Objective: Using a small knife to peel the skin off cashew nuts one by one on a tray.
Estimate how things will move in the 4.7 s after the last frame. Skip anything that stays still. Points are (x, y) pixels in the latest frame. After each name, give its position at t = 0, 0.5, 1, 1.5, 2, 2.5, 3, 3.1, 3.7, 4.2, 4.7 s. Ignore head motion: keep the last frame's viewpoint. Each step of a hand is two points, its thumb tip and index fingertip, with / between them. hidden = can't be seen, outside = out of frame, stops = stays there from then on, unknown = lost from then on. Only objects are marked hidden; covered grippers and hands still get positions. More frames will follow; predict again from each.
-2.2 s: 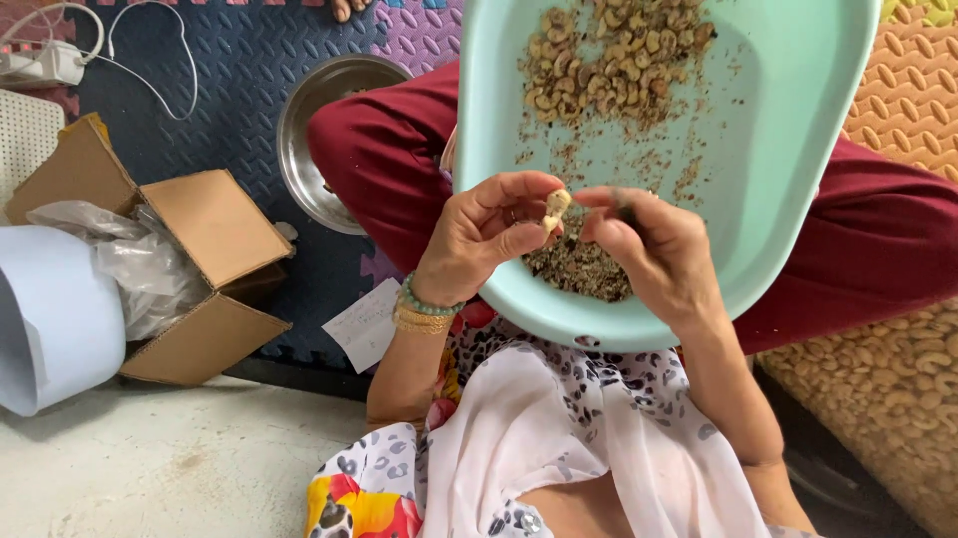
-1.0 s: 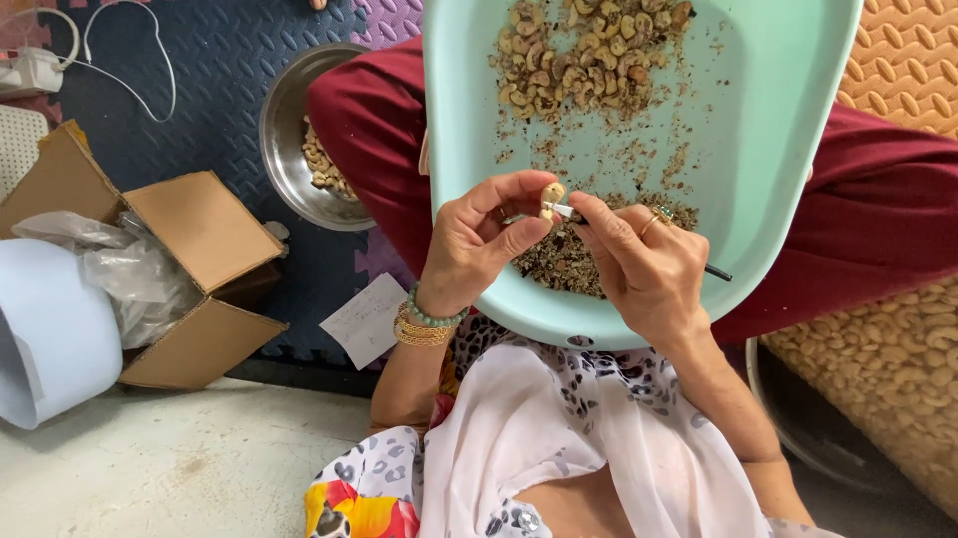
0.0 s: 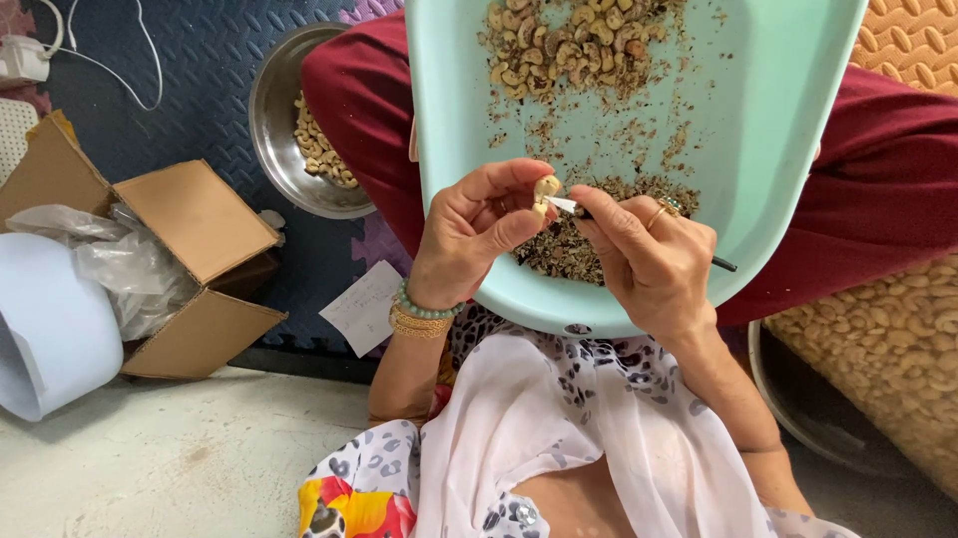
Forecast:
whole cashew nut: (545, 193) (556, 200) (557, 199) (556, 191) (560, 201) (560, 204) (562, 208) (562, 210) (562, 201) (554, 199) (562, 194)
left hand: (539, 220)/(542, 169) (561, 227)/(558, 178) (548, 222)/(557, 176) (532, 208)/(556, 162) (543, 224)/(561, 178) (545, 227)/(562, 178) (544, 226)/(565, 185) (545, 227)/(567, 187) (546, 224)/(565, 179) (537, 222)/(554, 174) (534, 196)/(557, 173)
right hand: (593, 215)/(577, 187) (596, 222)/(580, 195) (619, 212)/(608, 182) (598, 229)/(584, 207) (595, 232)/(580, 213) (606, 231)/(587, 211) (602, 230)/(582, 215) (600, 229)/(580, 218) (602, 237)/(585, 212) (595, 227)/(578, 199) (598, 218)/(600, 180)

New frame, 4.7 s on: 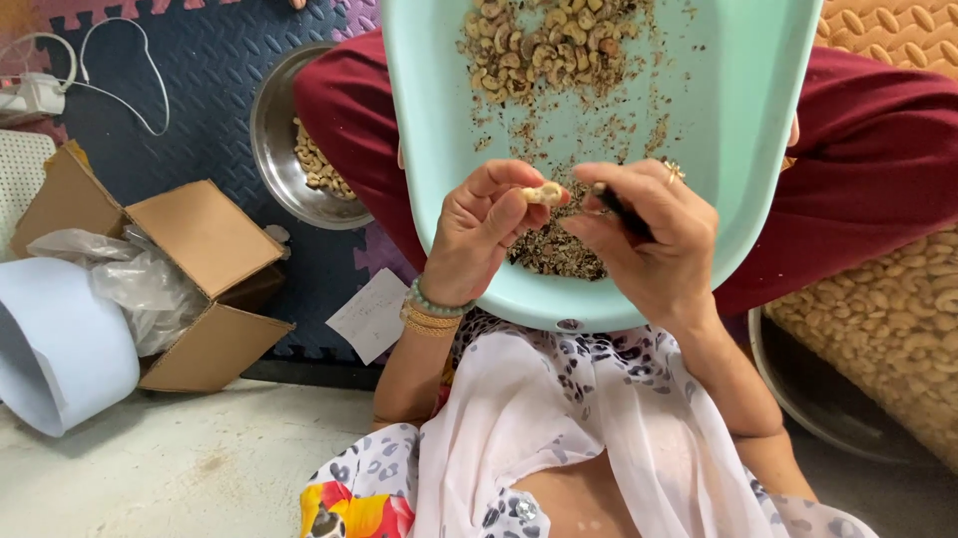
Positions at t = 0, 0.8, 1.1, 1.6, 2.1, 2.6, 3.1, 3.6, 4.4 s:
small black-handled knife: (623, 212) (604, 194) (611, 205) (632, 231) (635, 241) (682, 179) (712, 116) (721, 118) (706, 103)
whole cashew nut: (545, 194) (549, 202) (539, 190) (535, 188) (528, 199) (280, 175) hidden hidden hidden
left hand: (517, 197)/(539, 175) (546, 215)/(558, 179) (538, 208)/(544, 179) (535, 209)/(535, 188) (529, 220)/(530, 203) (278, 179)/(305, 185) (361, 272)/(358, 272) (400, 291)/(400, 284) (371, 68)/(365, 47)
right hand: (575, 214)/(574, 177) (556, 205)/(562, 193) (573, 201)/(570, 173) (577, 212)/(562, 189) (581, 212)/(559, 188) (672, 183)/(664, 161) (706, 123)/(685, 113) (739, 103)/(706, 100) (713, 84)/(687, 78)

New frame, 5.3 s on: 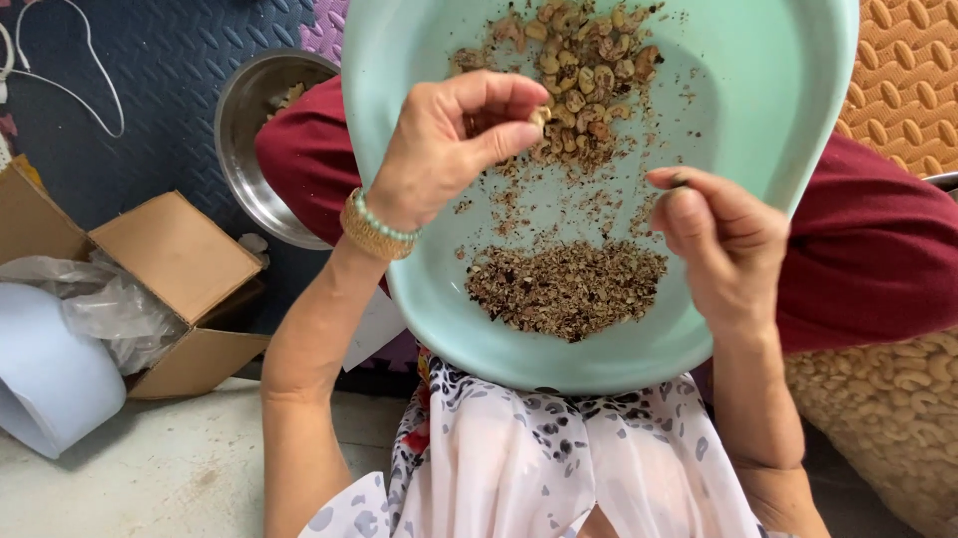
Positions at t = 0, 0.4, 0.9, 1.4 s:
small black-handled knife: (680, 188) (672, 185) (623, 200) (664, 179)
pale cashew piece: (539, 117) (521, 130) (550, 169) (198, 189)
left hand: (536, 141)/(544, 96) (507, 141)/(518, 108) (521, 167)/(549, 138) (194, 203)/(181, 176)
right hand: (671, 200)/(658, 178) (664, 202)/(653, 172) (591, 211)/(594, 166) (637, 200)/(642, 160)

